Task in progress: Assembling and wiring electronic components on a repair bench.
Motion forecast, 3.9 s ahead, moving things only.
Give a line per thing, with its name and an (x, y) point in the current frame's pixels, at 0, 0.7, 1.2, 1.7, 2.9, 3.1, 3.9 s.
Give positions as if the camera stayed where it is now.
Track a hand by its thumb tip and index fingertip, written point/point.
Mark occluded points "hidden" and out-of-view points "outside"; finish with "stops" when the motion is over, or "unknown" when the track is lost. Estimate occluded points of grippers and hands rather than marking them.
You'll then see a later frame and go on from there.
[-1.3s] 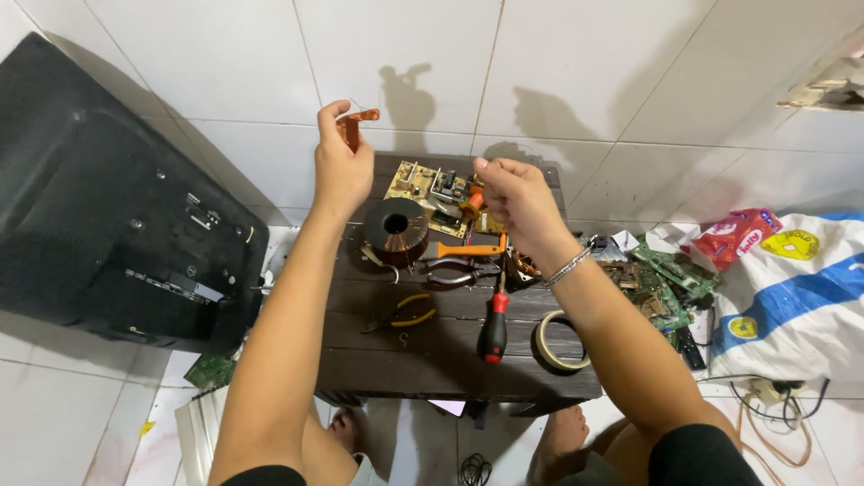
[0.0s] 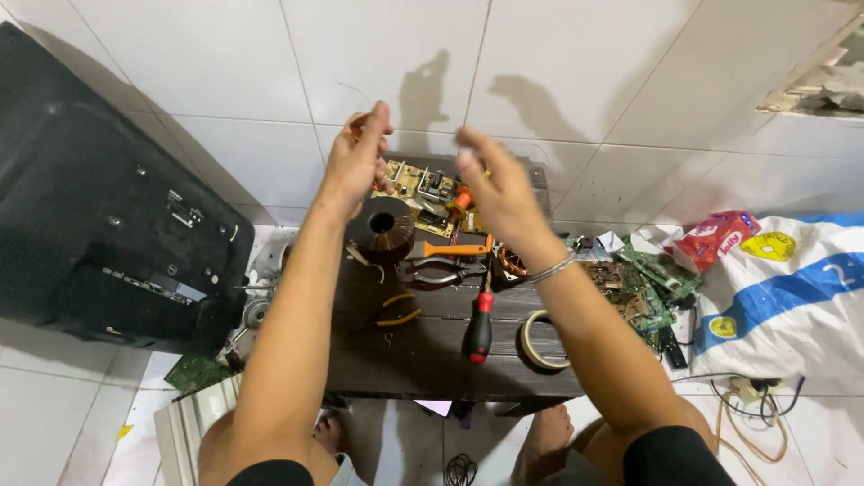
copper wire coil: (362, 138) (267, 147) (219, 177) (326, 122) (372, 119) (399, 136) (438, 215)
yellow-handled pliers: (389, 313) (389, 313) (389, 313) (389, 313) (482, 166) (501, 142) (499, 122)
left hand: (382, 103)/(389, 132) (280, 113)/(280, 147) (224, 142)/(233, 165) (310, 117)/(334, 115) (357, 104)/(379, 110) (398, 115)/(414, 119) (458, 168)/(458, 176)
right hand: (470, 151)/(465, 129) (441, 177)/(464, 209) (621, 89)/(629, 124) (491, 213)/(476, 210) (459, 173)/(455, 181) (471, 149)/(483, 158) (469, 146)/(487, 149)

